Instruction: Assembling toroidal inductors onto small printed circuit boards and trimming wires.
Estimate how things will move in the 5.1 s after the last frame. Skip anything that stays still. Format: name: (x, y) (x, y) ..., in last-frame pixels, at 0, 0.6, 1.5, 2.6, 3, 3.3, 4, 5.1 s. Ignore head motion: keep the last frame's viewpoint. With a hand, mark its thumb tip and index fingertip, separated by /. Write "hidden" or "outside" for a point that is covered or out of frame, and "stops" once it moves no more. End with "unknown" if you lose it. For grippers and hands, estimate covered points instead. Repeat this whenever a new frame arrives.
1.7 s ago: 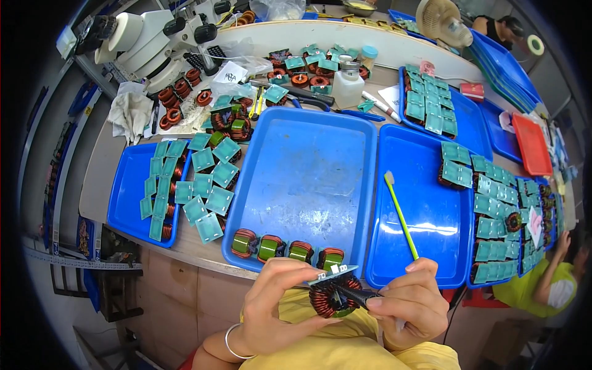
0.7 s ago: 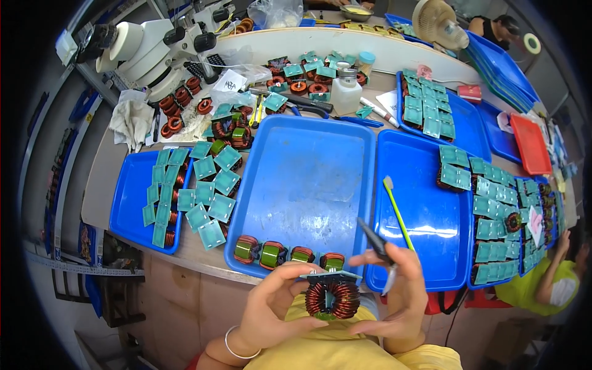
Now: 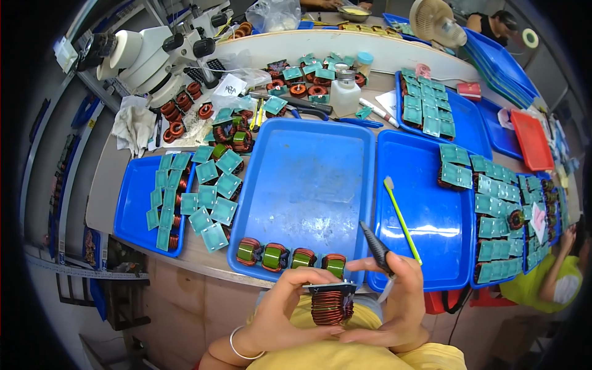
copper toroidal inductor on green circuit board: (332, 303) (331, 305) (343, 307) (324, 289) (263, 207) (261, 216) (258, 221) (258, 221)
copper toroidal inductor on green circuit board: (215, 237) (215, 237) (215, 237) (215, 237) (215, 237) (215, 237) (215, 237) (296, 285)
black pointed hand tool: (377, 248) (376, 258) (396, 259) (349, 217) (388, 204) (382, 203) (377, 208) (332, 246)
left hand: (339, 333)/(328, 278) (337, 332)/(324, 277) (337, 339)/(323, 279) (318, 305)/(316, 279) (259, 224)/(263, 192) (261, 231)/(261, 203) (186, 226)/(190, 200) (280, 293)/(287, 264)
right hand: (334, 339)/(384, 255) (339, 334)/(382, 262) (337, 339)/(407, 265) (314, 304)/(359, 219) (359, 268)/(398, 204) (362, 261)/(393, 204) (364, 256)/(389, 205) (317, 313)/(340, 253)

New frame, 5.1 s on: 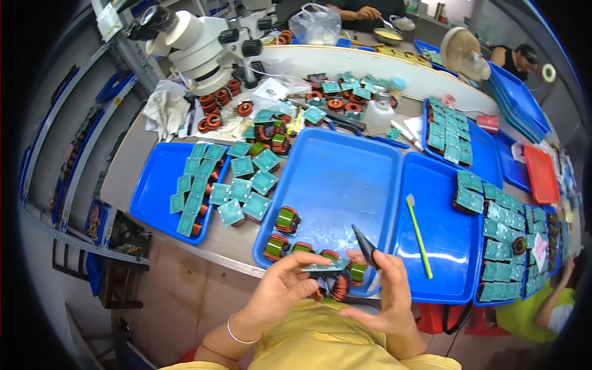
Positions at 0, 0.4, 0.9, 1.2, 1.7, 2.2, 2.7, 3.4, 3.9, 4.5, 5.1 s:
copper toroidal inductor on green circuit board: (329, 279) (366, 296) (369, 298) (367, 302) (362, 297) (373, 296) (381, 299) (363, 296) (360, 295) stops
black pointed hand tool: (365, 246) (413, 253) (418, 258) (418, 257) (410, 248) (425, 249) (432, 264) (393, 305) (392, 304) (391, 296) (391, 294)
left hand: (314, 285)/(320, 260) (362, 326)/(368, 273) (364, 326)/(367, 272) (362, 336)/(360, 270) (359, 328)/(358, 266) (363, 328)/(365, 266) (374, 330)/(376, 273) (365, 319)/(362, 275) stops
right hand: (340, 310)/(375, 251) (369, 319)/(420, 256) (366, 328)/(429, 258) (364, 330)/(426, 260) (362, 322)/(420, 250) (369, 321)/(433, 252) (369, 327)/(440, 267) (387, 317)/(401, 306) (388, 313)/(403, 303) (389, 307)/(403, 299) (388, 305)/(402, 297)

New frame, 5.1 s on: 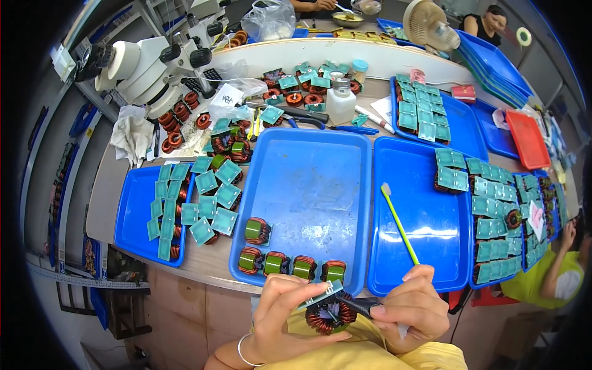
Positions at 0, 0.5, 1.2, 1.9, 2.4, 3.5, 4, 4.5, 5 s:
copper toroidal inductor on green circuit board: (330, 309) (330, 309) (329, 308) (326, 307) (328, 308) (327, 308) (324, 304) (337, 313) (340, 317)
black pointed hand tool: (361, 306) (360, 305) (358, 304) (358, 305) (358, 305) (357, 305) (383, 303) (376, 263) (382, 276)
left hand: (345, 331)/(324, 285) (344, 329)/(326, 286) (344, 326)/(325, 283) (339, 327)/(321, 283) (340, 327)/(323, 284) (339, 329)/(318, 285) (335, 329)/(316, 276) (330, 340)/(326, 286) (339, 348)/(329, 292)
right hand: (362, 316)/(372, 310) (359, 315)/(368, 309) (358, 316)/(365, 311) (360, 316)/(368, 311) (361, 317)/(367, 312) (361, 316)/(367, 308) (371, 320)/(390, 296) (336, 338)/(382, 268) (335, 345)/(390, 284)

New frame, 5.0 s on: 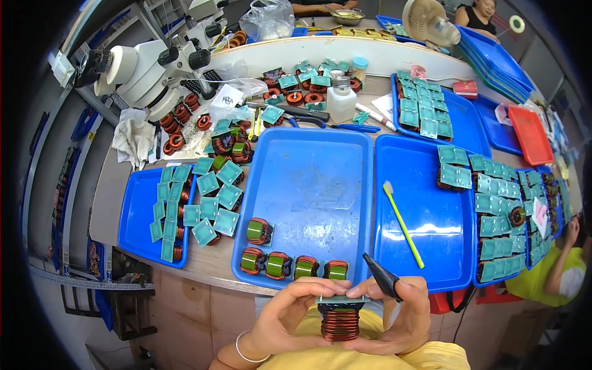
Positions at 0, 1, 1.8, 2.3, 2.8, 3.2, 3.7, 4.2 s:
copper toroidal inductor on green circuit board: (340, 317) (332, 304) (331, 302) (324, 302) (317, 303) (325, 303) (329, 309) (336, 308)
black pointed hand tool: (382, 276) (356, 307) (354, 302) (355, 302) (390, 271) (360, 258) (363, 262) (380, 266)
left hand: (339, 348)/(330, 292) (341, 325)/(325, 294) (341, 323)/(324, 293) unknown
right hand: (336, 345)/(389, 284) (354, 320)/(366, 310) (359, 310)/(366, 302) (359, 309)/(366, 302) (383, 300)/(401, 274) (341, 329)/(370, 260) (336, 334)/(369, 264) (336, 335)/(385, 270)

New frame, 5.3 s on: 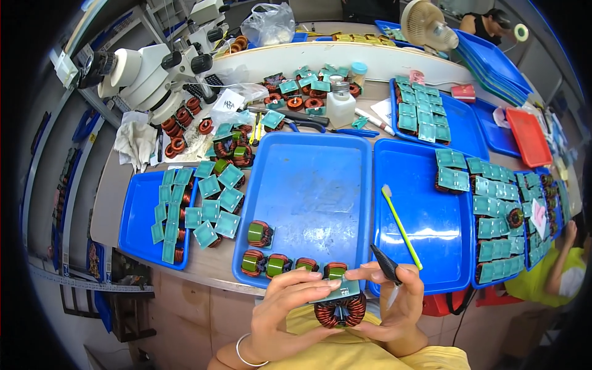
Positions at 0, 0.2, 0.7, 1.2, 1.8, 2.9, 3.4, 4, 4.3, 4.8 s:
copper toroidal inductor on green circuit board: (339, 304) (337, 304) (315, 275) (291, 233) (287, 239) stops
copper toroidal inductor on green circuit board: (205, 235) (205, 235) (205, 235) (205, 235) (205, 235) (338, 289) (347, 294) (347, 302) stops
black pointed hand tool: (386, 265) (387, 260) (339, 215) (368, 191) (374, 199) (384, 242) (398, 248) (374, 245) (398, 240) (406, 244)
left hand: (338, 326)/(327, 285) (336, 329)/(323, 281) (312, 296)/(324, 271) (292, 250)/(295, 222) (219, 242)/(207, 214) (308, 289)/(331, 267) (353, 325)/(349, 269) (362, 333)/(338, 281) (351, 324)/(336, 273) (347, 331)/(335, 269)
right hand: (340, 329)/(392, 267) (342, 326)/(394, 264) (321, 282)/(348, 214) (357, 237)/(376, 188) (369, 243)/(382, 197) (346, 308)/(389, 247) (359, 310)/(404, 251) (361, 318)/(386, 241) (356, 320)/(408, 238) (348, 327)/(418, 246)

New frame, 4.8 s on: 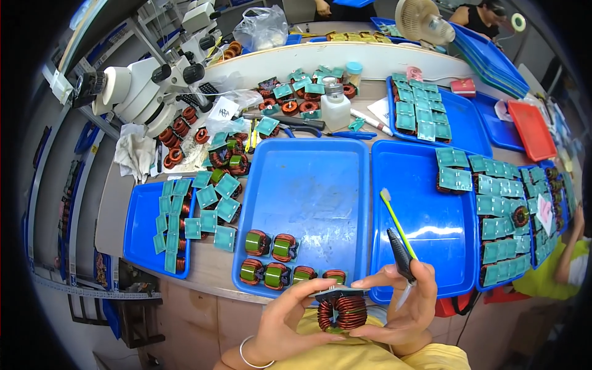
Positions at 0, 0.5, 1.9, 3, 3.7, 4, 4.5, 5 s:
copper toroidal inductor on green circuit board: (341, 310) (342, 314) (333, 310) (330, 308) stops
black pointed hand tool: (401, 254) (402, 253) (364, 314) (355, 310) (355, 307) stops
left hand: (341, 340)/(329, 279) (344, 349)/(326, 284) (342, 339)/(318, 283) stops
right hand: (342, 337)/(412, 258) (346, 339)/(410, 257) (362, 328)/(376, 314) (357, 320)/(365, 311) stops

